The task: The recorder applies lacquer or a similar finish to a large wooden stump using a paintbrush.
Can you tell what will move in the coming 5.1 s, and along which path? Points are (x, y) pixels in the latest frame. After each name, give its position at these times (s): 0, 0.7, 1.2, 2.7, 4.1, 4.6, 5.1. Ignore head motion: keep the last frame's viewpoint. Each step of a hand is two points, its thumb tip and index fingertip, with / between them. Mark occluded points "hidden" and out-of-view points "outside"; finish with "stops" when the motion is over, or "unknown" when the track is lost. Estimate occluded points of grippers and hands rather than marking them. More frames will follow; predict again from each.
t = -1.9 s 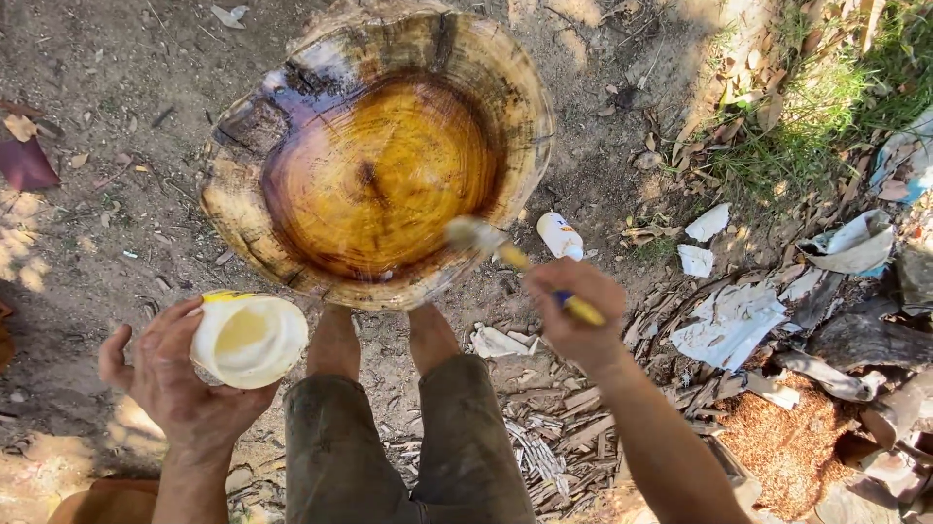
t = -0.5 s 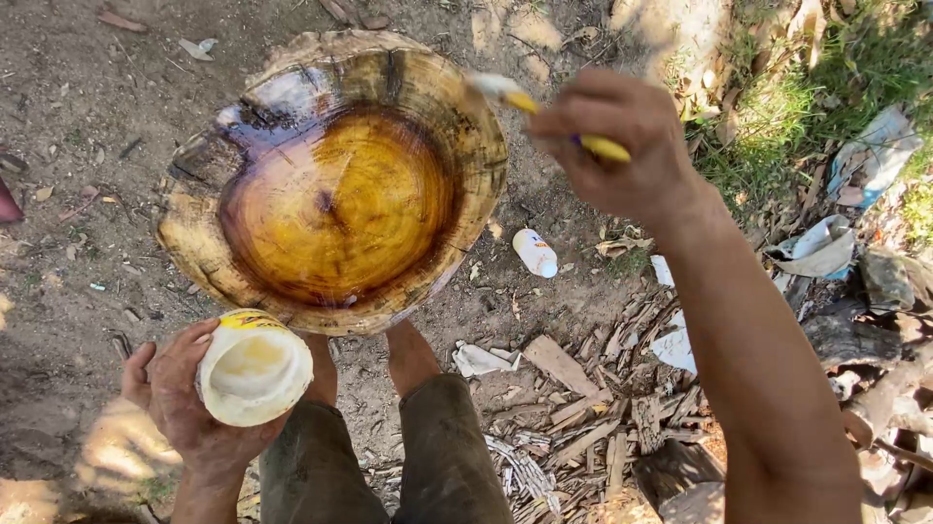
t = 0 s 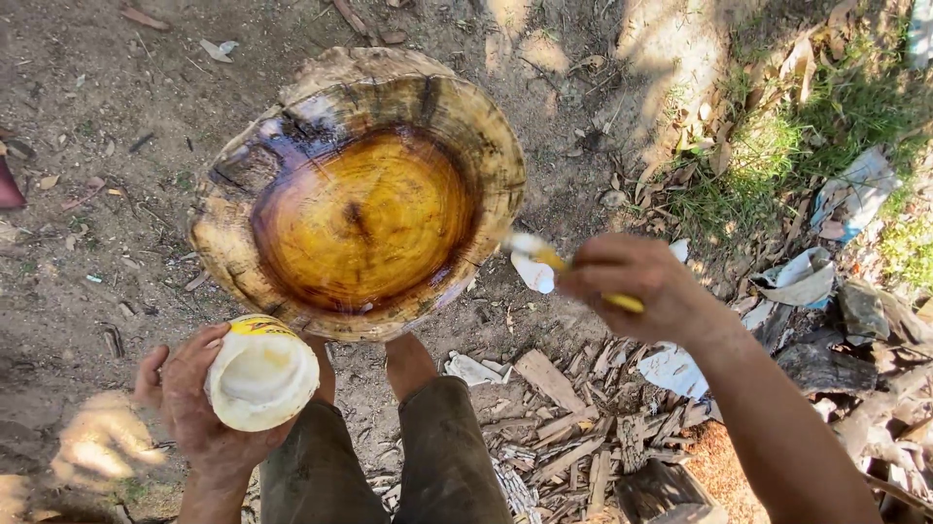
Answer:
yellow-handled paintbrush: (560, 266) (482, 306) (350, 277) (317, 397) (513, 309) (379, 282) (221, 454)
white plastic cup with yellow label: (261, 374) (152, 373) (42, 376) (105, 381) (59, 393) outside (101, 359)
left hand: (302, 382)/(218, 348) (212, 388)/(99, 349) (117, 386)/outside (175, 388)/(80, 342) (135, 401)/(5, 356) (63, 386)/outside (141, 384)/(44, 323)
right hand: (565, 288)/(558, 290) (486, 338)/(479, 339) (361, 310)/(341, 312) (323, 439)/(310, 427) (492, 326)/(497, 330) (377, 317)/(365, 316) (219, 473)/(188, 463)

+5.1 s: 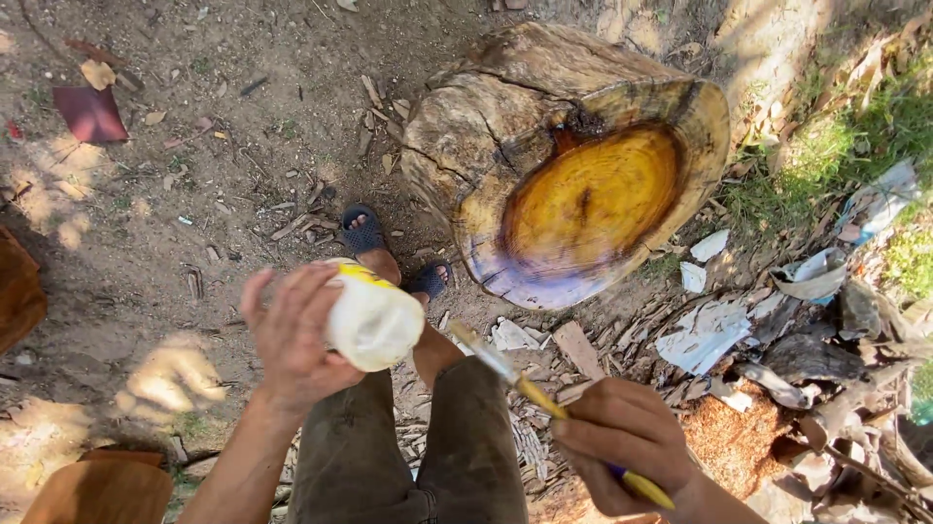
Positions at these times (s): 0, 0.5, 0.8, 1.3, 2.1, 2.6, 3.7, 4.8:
yellow-handled paintbrush: (551, 408) (589, 327) (659, 202) (588, 275) (711, 126) (640, 227) (598, 227) (580, 363)
white plastic cup with yellow label: (370, 316) (442, 290) (390, 298) (411, 346) (399, 356) (399, 354) (413, 352) (378, 404)
left hand: (392, 339)/(335, 281) (438, 313)/(425, 261) (406, 309)/(361, 279) (433, 342)/(376, 337) (421, 358)/(362, 347) (426, 354)/(369, 343) (440, 348)/(379, 340) (403, 400)/(368, 391)
right hand: (538, 422)/(537, 413) (593, 351)/(591, 348) (642, 246)/(646, 245) (604, 299)/(597, 300) (697, 134)/(697, 134) (644, 269)/(636, 275) (609, 258)/(601, 257) (591, 384)/(590, 381)

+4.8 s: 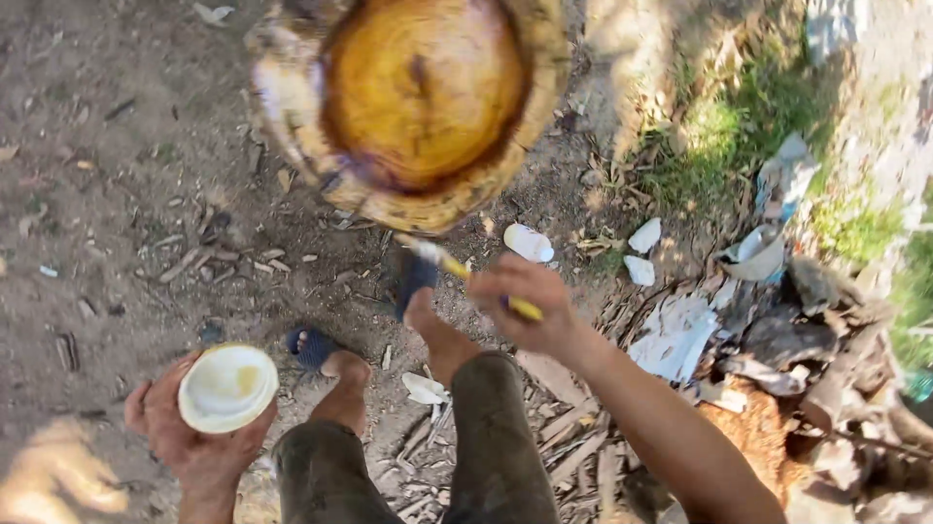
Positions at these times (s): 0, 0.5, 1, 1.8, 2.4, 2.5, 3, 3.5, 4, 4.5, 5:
yellow-handled paintbrush: (464, 272) (566, 158) (650, 62) (530, 204) (490, 188) (493, 188) (513, 233) (497, 238) (500, 239) (494, 220) (482, 198)
white plastic cup with yellow label: (229, 389) (316, 372) (409, 356) (384, 368) (366, 287) (373, 285) (401, 256) (437, 222) (355, 272) (336, 256) (336, 254)
left hand: (271, 385)/(207, 367) (362, 384)/(286, 376) (441, 349)/(382, 357) (413, 367)/(365, 363) (394, 294)/(343, 281) (401, 293)/(352, 279) (416, 271)/(385, 249) (446, 247)/(418, 221) (387, 279)/(347, 267) (367, 264)/(314, 246) (357, 264)/(318, 251)
right hand: (486, 299)/(478, 288) (573, 178)/(572, 178) (643, 74)/(643, 72) (541, 212)/(539, 220) (502, 181)/(501, 177) (506, 188)/(505, 186) (522, 229)/(521, 231) (496, 234)/(501, 241) (510, 233)/(512, 235) (517, 241)/(517, 236) (494, 195)/(487, 197)

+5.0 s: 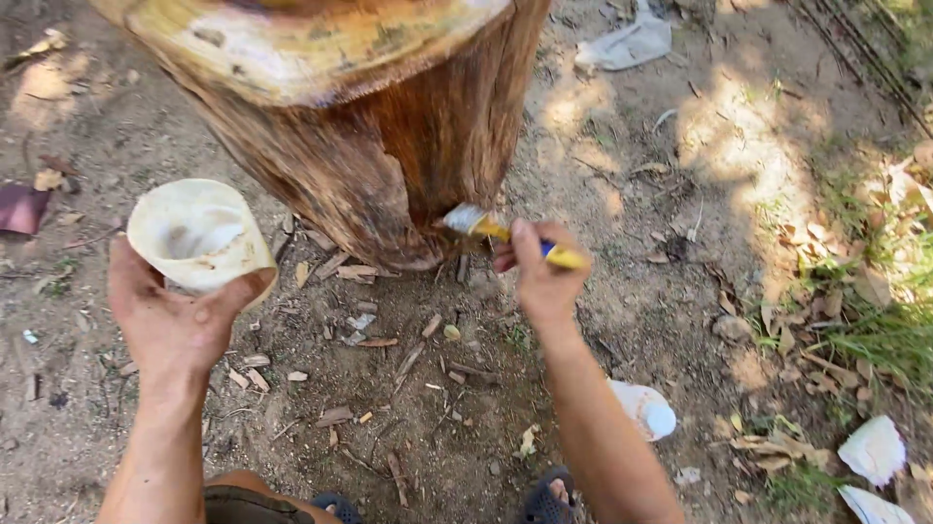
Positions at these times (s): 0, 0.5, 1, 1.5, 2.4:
yellow-handled paintbrush: (503, 234) (609, 113) (537, 142) (542, 156) (591, 162)
white plastic cup with yellow label: (200, 239) (101, 291) (77, 323) (98, 348) (103, 355)
left hand: (237, 272)/(169, 222) (168, 313)/(72, 286) (139, 347)/(111, 325) (134, 368)/(123, 354) (165, 374)/(134, 350)
right hand: (522, 228)/(514, 237) (592, 175)/(599, 167) (548, 220)/(548, 211) (561, 152)/(556, 153) (617, 189)/(617, 186)

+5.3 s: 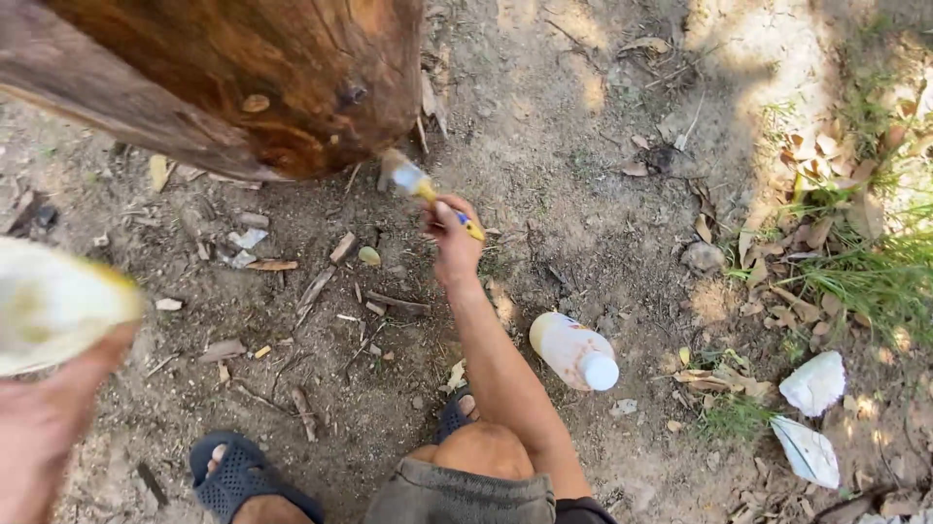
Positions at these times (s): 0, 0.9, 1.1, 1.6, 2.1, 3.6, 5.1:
yellow-handled paintbrush: (427, 192) (355, 239) (420, 182) (501, 247) outside (488, 131) (454, 176)
white plastic cup with yellow label: hidden (178, 297) (186, 288) (376, 233) (307, 96) (144, 352) (183, 361)
right hand: (442, 205)/(442, 196) (372, 257)/(370, 253) (441, 197)/(434, 187) (501, 221)/(497, 218) outside (511, 127)/(504, 129) (476, 180)/(474, 173)

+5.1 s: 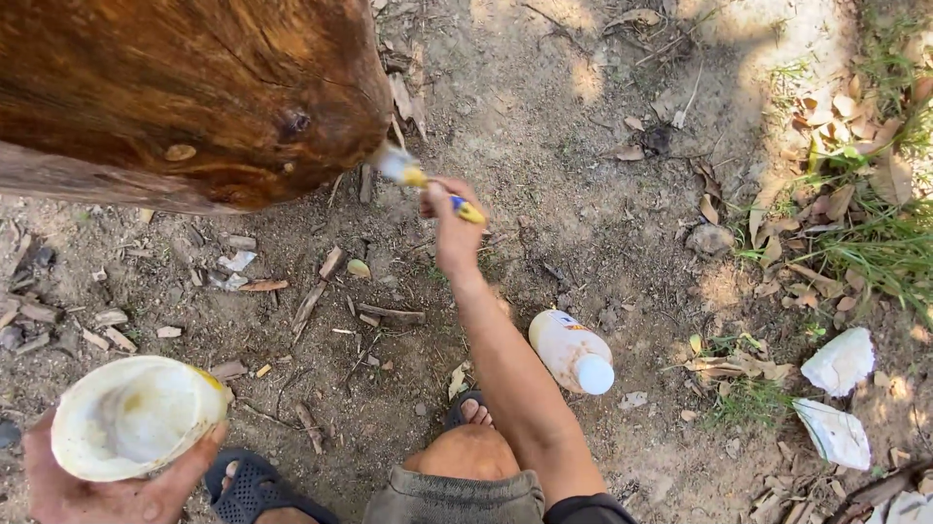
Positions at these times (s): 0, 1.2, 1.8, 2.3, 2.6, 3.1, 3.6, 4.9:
yellow-handled paintbrush: (426, 183) (355, 134) (412, 175) (218, 268) (208, 314) (333, 341) outside outside
white plastic cup with yellow label: (140, 418) (187, 398) (148, 400) outside outside (343, 277) (432, 44) (351, 330)
left hand: (215, 426)/(114, 378) (243, 424)/(133, 389) (205, 426)/(81, 392) (70, 461)/outside (49, 416)/outside (349, 323)/(323, 226) (464, 113)/(375, 6) (430, 308)/(310, 332)
right hand: (449, 185)/(447, 178) (397, 143)/(395, 143) (443, 181)/(438, 180) (220, 294)/(230, 307) (241, 318)/(253, 335) (311, 346)/(342, 343) outside outside

